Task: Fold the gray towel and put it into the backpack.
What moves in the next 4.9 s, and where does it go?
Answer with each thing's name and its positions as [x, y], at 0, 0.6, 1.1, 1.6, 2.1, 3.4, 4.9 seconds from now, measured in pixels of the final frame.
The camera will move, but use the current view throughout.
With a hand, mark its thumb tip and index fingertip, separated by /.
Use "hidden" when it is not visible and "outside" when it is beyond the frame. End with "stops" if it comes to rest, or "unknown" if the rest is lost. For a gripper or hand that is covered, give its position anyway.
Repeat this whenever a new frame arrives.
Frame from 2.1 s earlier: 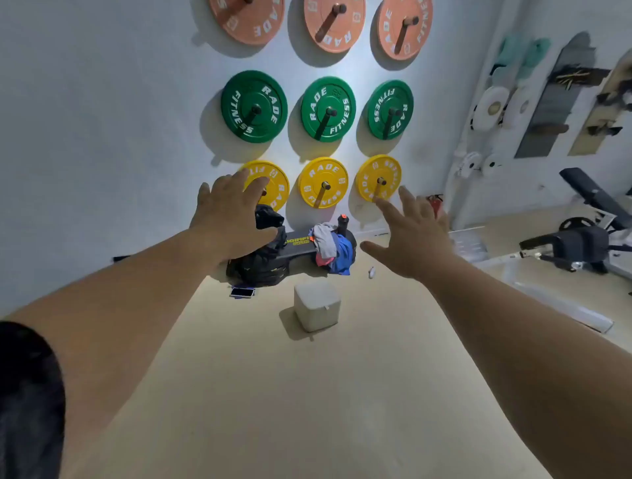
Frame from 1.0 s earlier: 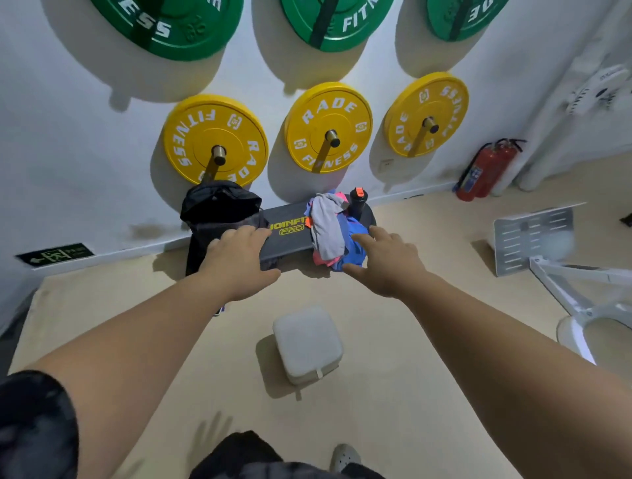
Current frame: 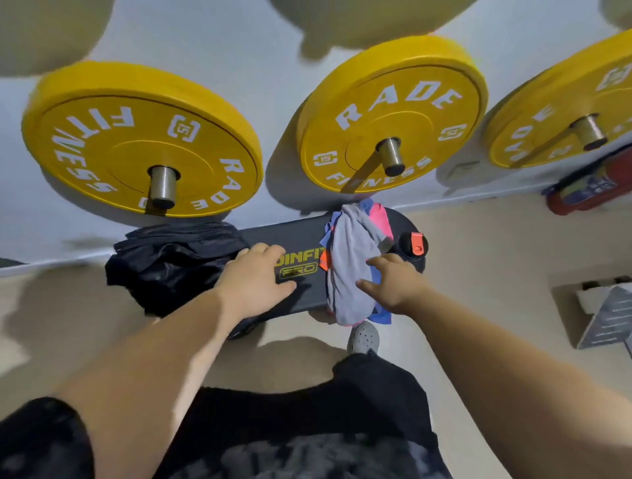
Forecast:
gray towel: [353, 262] [353, 262] [354, 266] [349, 275] [320, 288] [325, 274] [338, 262]
left hand: [296, 280]/[284, 248] [324, 256]/[322, 240] [344, 260]/[347, 243] [344, 260]/[336, 259] [302, 269]/[295, 276] [297, 237]/[294, 240] [289, 288]/[285, 291]
right hand: [357, 280]/[368, 259] [346, 252]/[354, 248] [356, 252]/[360, 256] [344, 261]/[348, 266] [352, 289]/[359, 289] [379, 226]/[379, 224] [313, 285]/[313, 269]

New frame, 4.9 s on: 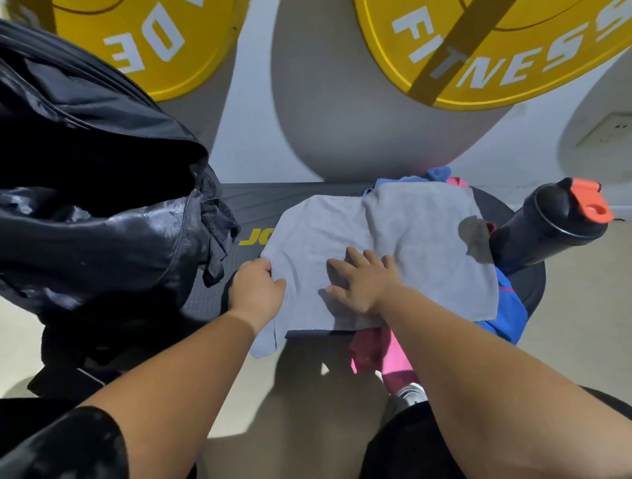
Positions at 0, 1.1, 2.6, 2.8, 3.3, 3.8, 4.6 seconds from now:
gray towel: [380, 255] [386, 256] [386, 252] [386, 254] [408, 248] [402, 247] [335, 246]
left hand: [278, 283]/[268, 287] [285, 316]/[276, 319] [386, 283]/[385, 269] [385, 285]/[385, 269] [439, 268]/[426, 273] [334, 300]/[309, 311] [233, 289]/[236, 288]
right hand: [327, 285]/[331, 260] [321, 276]/[305, 261] [370, 198]/[368, 216] [373, 207]/[372, 214] [415, 214]/[424, 215] [315, 237]/[314, 228] [244, 248]/[249, 225]

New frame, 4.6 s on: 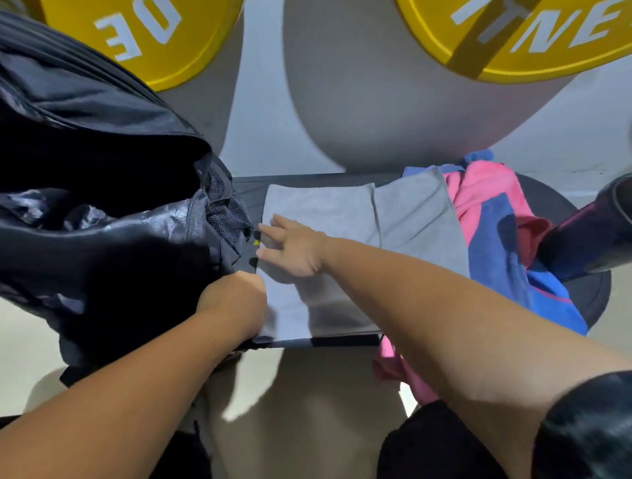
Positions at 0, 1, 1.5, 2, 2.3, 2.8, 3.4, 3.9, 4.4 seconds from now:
gray towel: [357, 247] [358, 263] [351, 260] [352, 259] [378, 246] [385, 252] [393, 264] [382, 268] [389, 256]
left hand: [246, 295]/[250, 292] [383, 324]/[377, 327] [377, 327]/[379, 323] [376, 325]/[382, 326] [432, 297]/[433, 308] [449, 313]/[448, 324] [400, 257]/[404, 259] [312, 197]/[308, 184] [302, 178]/[305, 180]
right hand: [257, 250]/[263, 223] [385, 246]/[388, 222] [363, 233]/[375, 220] [368, 227]/[368, 211] [425, 192]/[417, 185] [449, 208]/[438, 204] [459, 199]/[451, 189] [455, 183]/[452, 192] [472, 173]/[469, 138]

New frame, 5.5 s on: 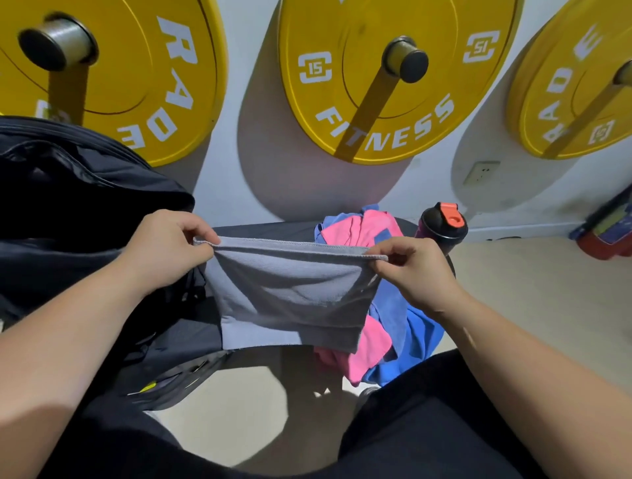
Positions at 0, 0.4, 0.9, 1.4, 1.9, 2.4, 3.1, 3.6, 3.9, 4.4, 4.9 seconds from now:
gray towel: [294, 291] [300, 280] [296, 299] [309, 287] [307, 257] [305, 272] [305, 277] [307, 286] [305, 281] [270, 285] [303, 283]
left hand: [204, 250]/[218, 244] [199, 238]/[198, 231] [196, 272]/[193, 268] [247, 230]/[248, 230] [254, 212]/[255, 211] [247, 263]/[247, 265] [256, 296]/[244, 304] [269, 285]/[257, 279] [268, 272]/[262, 250] [232, 281]/[242, 258] [298, 269]/[303, 243]
right hand: [376, 263]/[367, 257] [402, 231]/[403, 232] [399, 247]/[406, 251] [364, 226]/[360, 225] [350, 205]/[349, 205] [360, 259]/[365, 260] [342, 278]/[368, 278] [310, 293]/[321, 264] [303, 286]/[316, 257] [263, 296]/[275, 269] [336, 259]/[328, 253]

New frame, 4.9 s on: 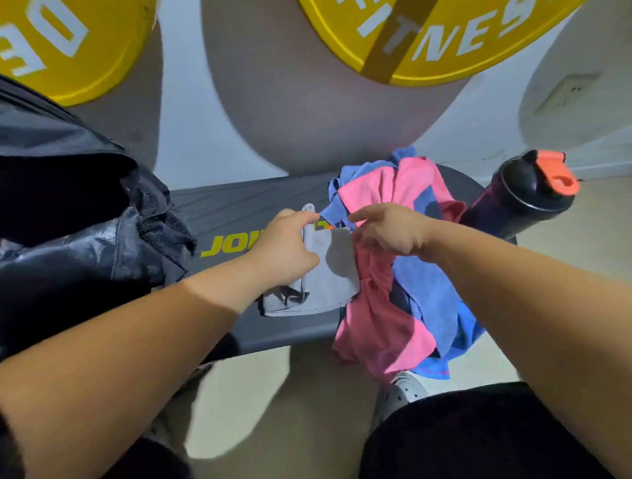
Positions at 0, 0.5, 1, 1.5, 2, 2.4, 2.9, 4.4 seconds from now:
gray towel: [318, 272] [318, 274] [316, 266] [312, 271] [287, 287] [288, 290] [295, 271] [261, 279]
left hand: [310, 253]/[316, 213] [310, 249]/[316, 235] [331, 290]/[302, 243] [293, 285]/[275, 262] [278, 287]/[264, 245] [277, 277]/[253, 259] [275, 270]/[265, 268] [236, 299]/[285, 263]
right hand: [363, 237]/[351, 225] [349, 243]/[347, 227] [334, 289]/[333, 239] [320, 258]/[308, 243] [303, 274]/[312, 246] [305, 282]/[304, 254] [315, 279]/[307, 248] [279, 243]/[267, 189]

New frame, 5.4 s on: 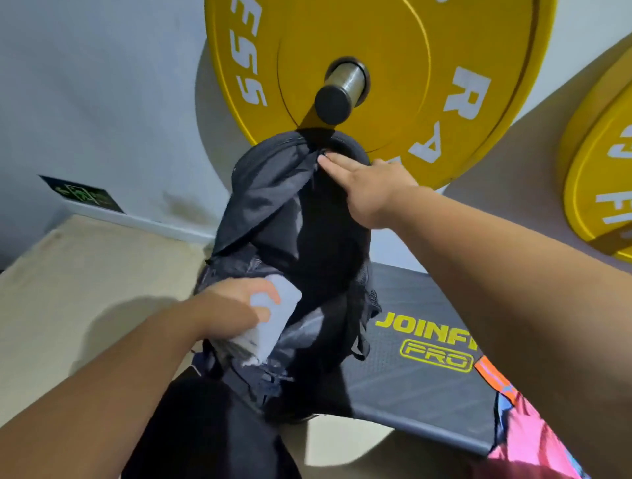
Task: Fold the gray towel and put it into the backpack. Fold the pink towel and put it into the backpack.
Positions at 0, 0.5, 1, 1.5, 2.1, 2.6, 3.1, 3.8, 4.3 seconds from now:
gray towel: [267, 318] [281, 269] [260, 285] [261, 281] [250, 262] stops
pink towel: [528, 442] [528, 442] [528, 442] [528, 442] [528, 442] [528, 442] [568, 416] [539, 434] [547, 404]
black backpack: [291, 262] [286, 275] [288, 277] [285, 274] [277, 266] stops
left hand: [268, 309]/[285, 299] [281, 274]/[297, 254] [250, 282]/[260, 265] [259, 294]/[274, 267] [344, 293]/[339, 266] [518, 404]/[512, 362] [535, 419]/[527, 424] [490, 390]/[509, 377] [532, 334]/[561, 326]
right hand: [355, 190]/[319, 152] [374, 204]/[322, 169] [387, 202]/[329, 174] [373, 217]/[328, 172] [386, 267]/[375, 202] [556, 424]/[546, 371] [574, 401]/[552, 387] [515, 383]/[504, 355] [558, 375]/[565, 378]

